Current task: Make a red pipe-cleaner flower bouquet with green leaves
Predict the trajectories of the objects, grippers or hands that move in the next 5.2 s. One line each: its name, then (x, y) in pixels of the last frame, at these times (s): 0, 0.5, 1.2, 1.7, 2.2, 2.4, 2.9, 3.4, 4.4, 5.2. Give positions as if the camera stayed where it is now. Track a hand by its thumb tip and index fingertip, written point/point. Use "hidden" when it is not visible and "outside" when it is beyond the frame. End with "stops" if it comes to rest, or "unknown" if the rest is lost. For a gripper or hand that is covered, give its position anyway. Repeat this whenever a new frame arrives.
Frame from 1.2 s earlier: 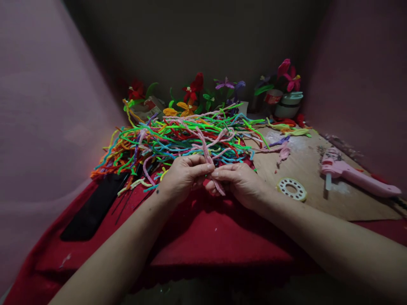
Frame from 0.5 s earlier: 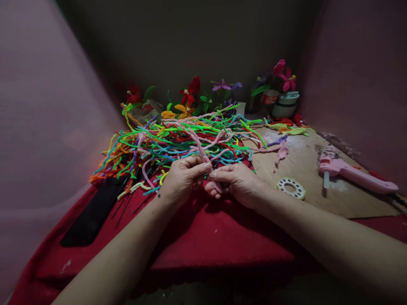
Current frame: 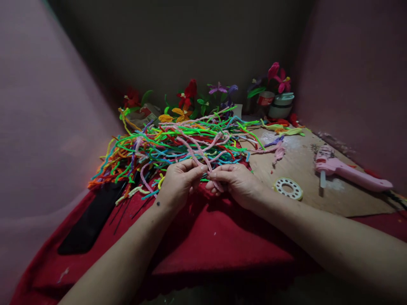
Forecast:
pink pipe cleaner: (209, 169) (203, 169) (200, 177) (205, 164) (198, 168) (199, 170) (206, 184) (212, 185) (212, 190) (218, 171)
left hand: (209, 166)/(207, 173) (205, 177)/(210, 176) (204, 177)/(201, 180) (208, 175)/(204, 188) (200, 167)/(196, 178) (200, 169)/(193, 181) (204, 177)/(200, 188) (206, 175)/(206, 183) (208, 174)/(208, 179) (215, 173)/(213, 179)
right hand: (209, 175)/(213, 182) (211, 183)/(216, 188) (211, 182)/(206, 188) (210, 182)/(210, 192) (205, 176)/(210, 189) (208, 182)/(209, 192) (208, 179)/(208, 188) (207, 184)/(206, 191) (205, 190)/(205, 195) (211, 169)/(210, 170)

